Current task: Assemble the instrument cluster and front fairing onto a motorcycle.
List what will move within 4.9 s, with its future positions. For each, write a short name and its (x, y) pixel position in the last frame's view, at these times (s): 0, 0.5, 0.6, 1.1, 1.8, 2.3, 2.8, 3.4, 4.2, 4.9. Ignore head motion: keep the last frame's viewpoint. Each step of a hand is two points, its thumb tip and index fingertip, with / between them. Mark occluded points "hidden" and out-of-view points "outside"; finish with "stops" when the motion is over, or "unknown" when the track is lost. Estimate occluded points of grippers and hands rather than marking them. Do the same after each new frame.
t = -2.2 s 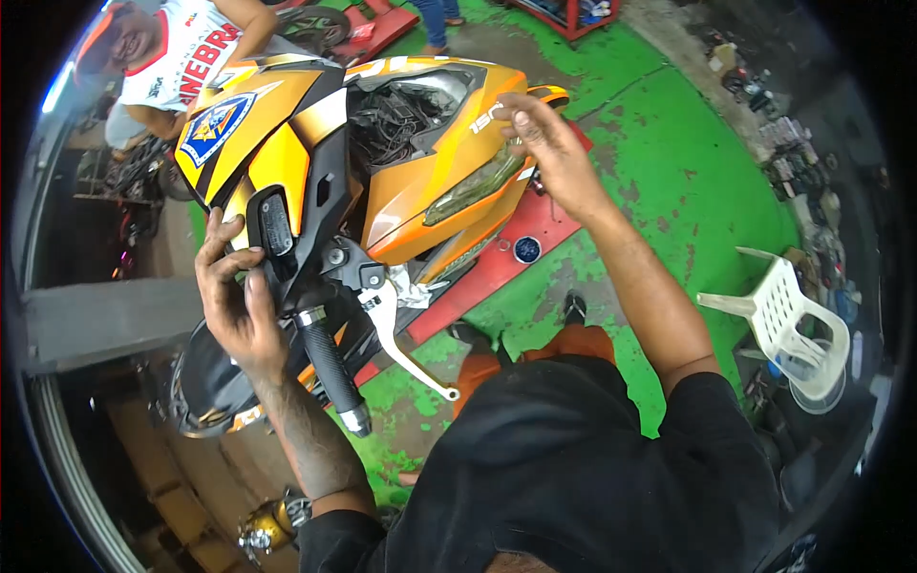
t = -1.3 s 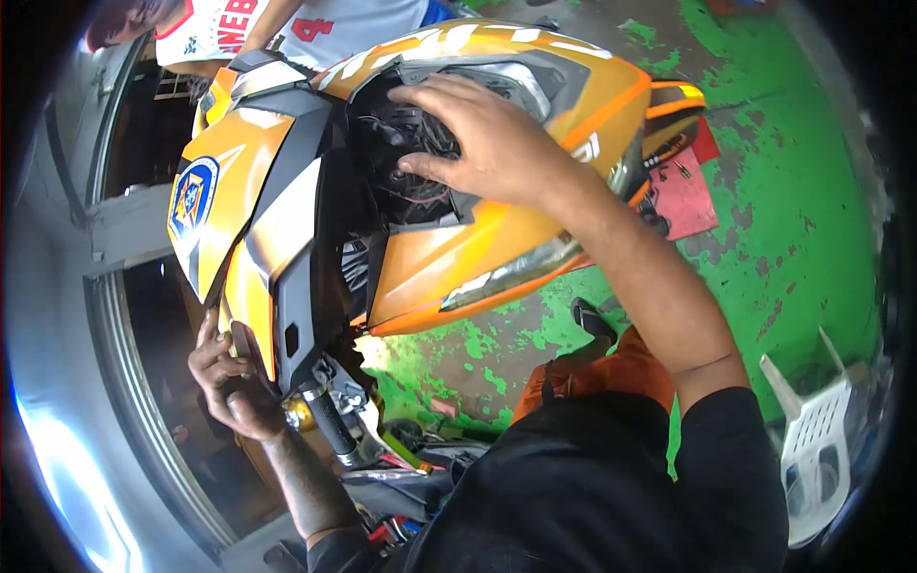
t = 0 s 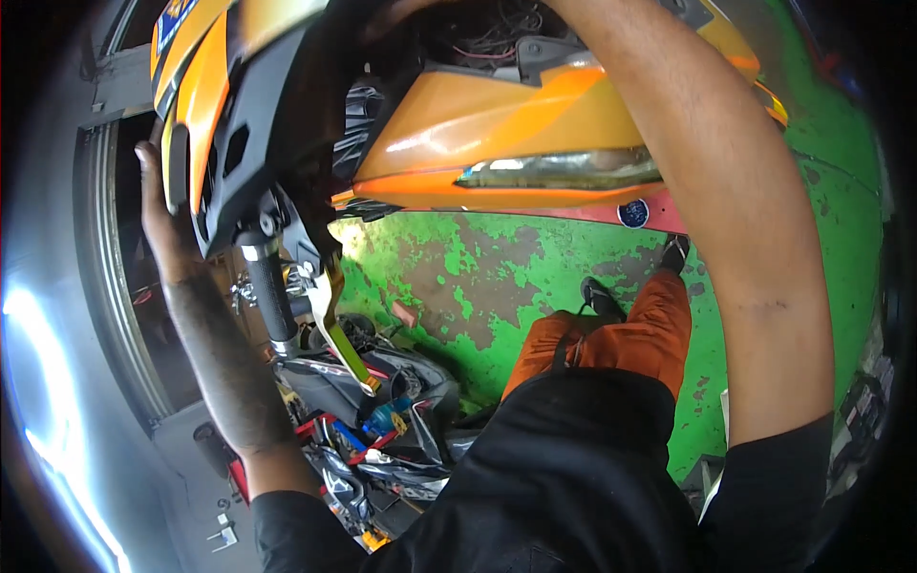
orange handlebar fairing with blue shield emblem: (222, 79) (217, 55) (222, 45) (232, 34) outside (314, 16) (308, 10) (324, 23) outside outside
left hand: (126, 160)/(164, 118) (180, 231)/(228, 196) (184, 225)/(237, 187) (165, 241)/(212, 193) (226, 205)/(225, 153) (247, 219)/(243, 171) (287, 271)/(247, 229) (308, 262)/(250, 228) (276, 220)/(284, 154) (276, 89)/(249, 16)
right hand: (374, 36)/outside outside outside (380, 10)/(392, 5) (418, 26)/(406, 23) (453, 21)/(435, 20) outside outside unknown

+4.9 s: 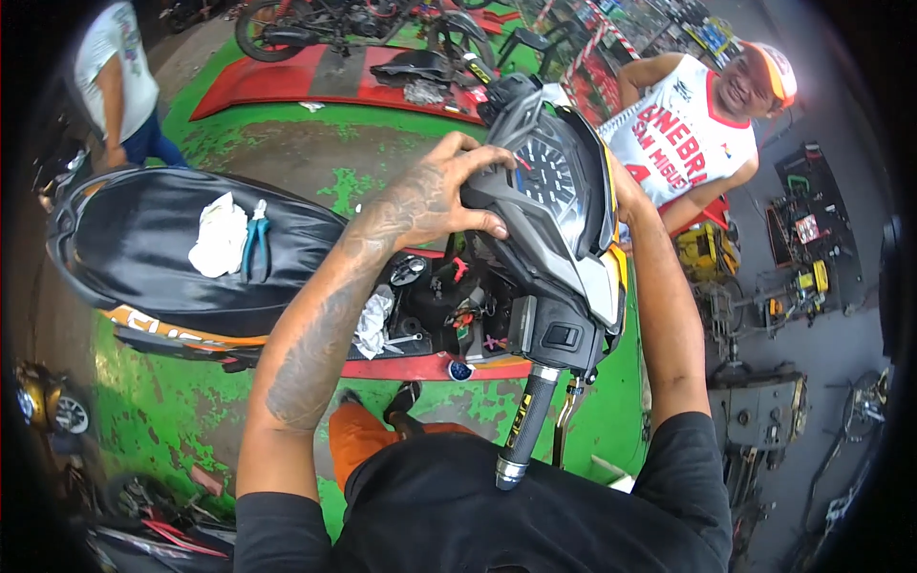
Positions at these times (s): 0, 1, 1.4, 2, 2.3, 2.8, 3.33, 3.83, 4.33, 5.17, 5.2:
orange handlebar fairing with blue shield emblem: (610, 215) (605, 179) (606, 184) (605, 180) (606, 185) (608, 177) (612, 179) (607, 185) (630, 216) (622, 237) (622, 237)
instrument cluster with gray bezel: (545, 193) (533, 174) (535, 174) (536, 167) (536, 169) (546, 178) (542, 172) (534, 172) (544, 181) (542, 166) (542, 166)
left hand: (501, 243)/(514, 164) (488, 230)/(516, 175) (483, 241)/(510, 186) (495, 237)/(518, 183) (486, 239)/(511, 183) (490, 234)/(512, 185) (499, 227)/(515, 182) (507, 229)/(527, 193) (510, 240)/(522, 198) (610, 245)/(621, 234) (611, 245)/(622, 235)
right hand: (593, 133)/(567, 145) (614, 137)/(603, 136) (587, 138)/(586, 133) (589, 142)/(590, 140) (593, 136)/(593, 137) (590, 182)/(602, 144) (605, 197)/(613, 147) (607, 186)/(619, 144) (576, 313)/(637, 268) (574, 305)/(617, 277) (574, 304)/(618, 276)

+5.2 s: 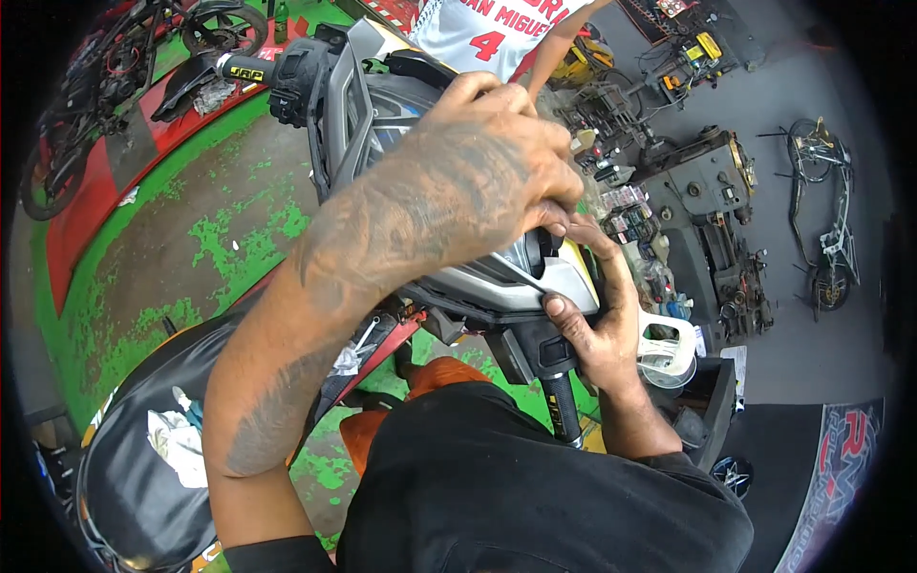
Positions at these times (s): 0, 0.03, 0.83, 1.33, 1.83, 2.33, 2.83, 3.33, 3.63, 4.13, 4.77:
orange handlebar fairing with blue shield emblem: (552, 186) (551, 186) (527, 160) (505, 149) (540, 121) (526, 112) (507, 85) (491, 81) (502, 88) (493, 89) (398, 104)
instrument cluster with gray bezel: (401, 150) (402, 150) (404, 156) (394, 156) (439, 172) (429, 177) (430, 173) (418, 174) (410, 179) (398, 170) (404, 186)
left hand: (552, 221)/(556, 195) (553, 221)/(557, 196) (546, 226)/(547, 206) (533, 249)/(543, 218) (451, 259)/(427, 203) (413, 284)/(335, 208) (452, 305)/(332, 193) (450, 292)/(403, 227) (439, 292)/(376, 229) (423, 294)/(362, 212) (410, 300)/(374, 214)
right hand: (541, 304)/(565, 233) (541, 302)/(566, 232) (527, 318)/(562, 241) (536, 336)/(562, 261) (400, 10)/(392, 21) (330, 33)/(338, 40) (284, 59)/(309, 49) (280, 70)/(296, 44) (307, 12)/(305, 20) (298, 65)/(297, 38) (418, 292)/(330, 133)

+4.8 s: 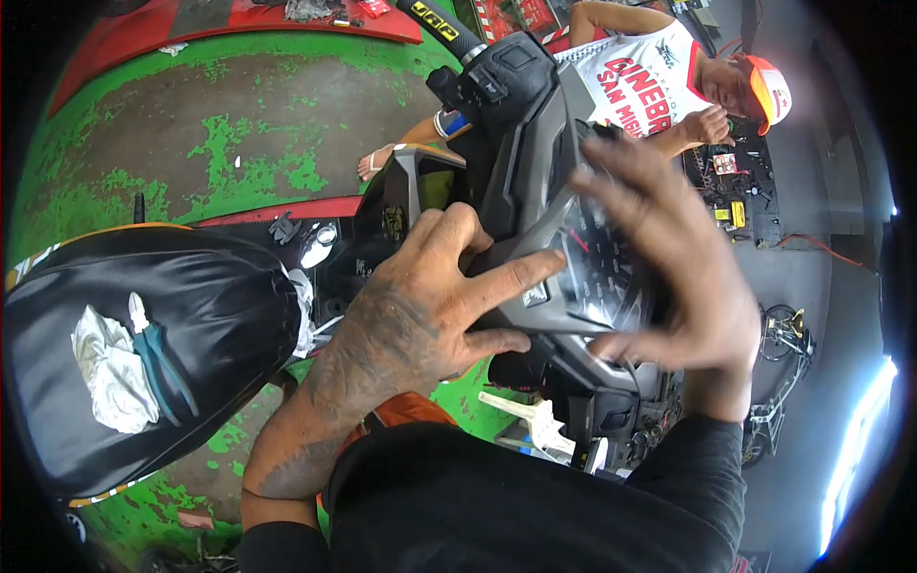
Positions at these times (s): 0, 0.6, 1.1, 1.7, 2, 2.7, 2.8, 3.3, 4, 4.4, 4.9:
instrument cluster with gray bezel: (587, 255) (591, 232) (576, 215) (586, 256) (616, 221) (580, 226) (591, 227) (596, 245) (589, 248) (593, 260) (589, 245)
left hand: (522, 350)/(552, 262) (501, 325)/(551, 260) (475, 266)/(490, 214) (503, 306)/(464, 256) (564, 240)/(557, 198) (513, 277)/(529, 239) (550, 272)/(561, 238) (556, 274)/(571, 262) (527, 289)/(547, 264) (515, 338)/(553, 278) (482, 358)/(501, 285)
right hand: (589, 361)/(588, 175) (562, 356)/(576, 264) (591, 301)/(596, 252) (575, 318)/(604, 253) (592, 301)/(611, 250) (552, 331)/(596, 252) (548, 334)/(593, 251) (565, 358)/(604, 295) (555, 369)/(586, 306) (545, 391)/(541, 363) (542, 358)/(543, 303)

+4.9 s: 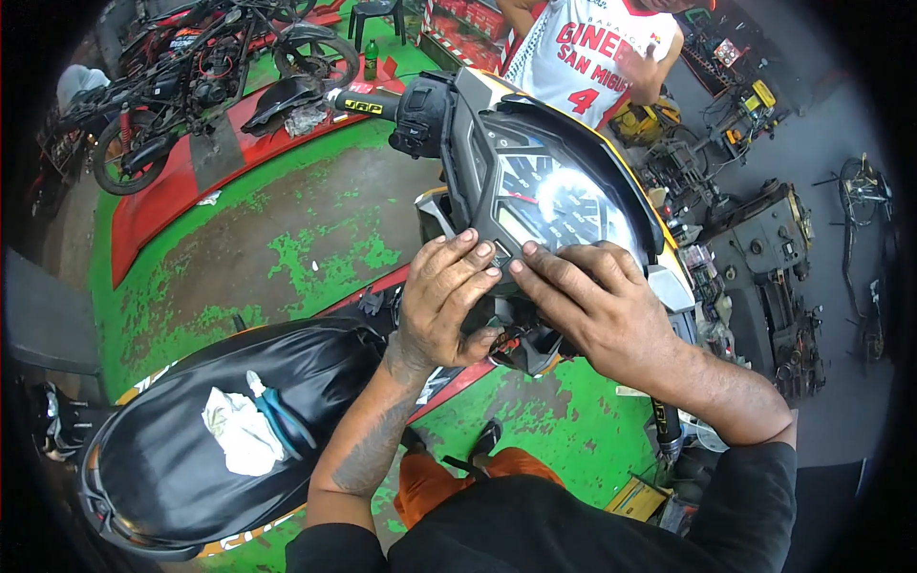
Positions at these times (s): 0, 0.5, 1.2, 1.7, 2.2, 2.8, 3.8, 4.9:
orange handlebar fairing with blue shield emblem: (609, 155) (609, 155) (609, 155) (605, 150) (616, 160) (613, 153) (593, 167) (583, 155)
left hand: (500, 329)/(493, 267) (480, 173)/(415, 105) (480, 181)/(413, 148) (534, 210)/(442, 161) (538, 218)/(452, 165) (537, 218)/(452, 164) (610, 320)/(617, 302) (628, 232)/(637, 209)
right hand: (559, 312)/(525, 265) (551, 330)/(525, 288) (563, 173)/(544, 146) (401, 75)/(431, 100) (409, 59)/(431, 92) (427, 83)/(430, 99) (694, 285)/(674, 255) (609, 320)/(657, 229)

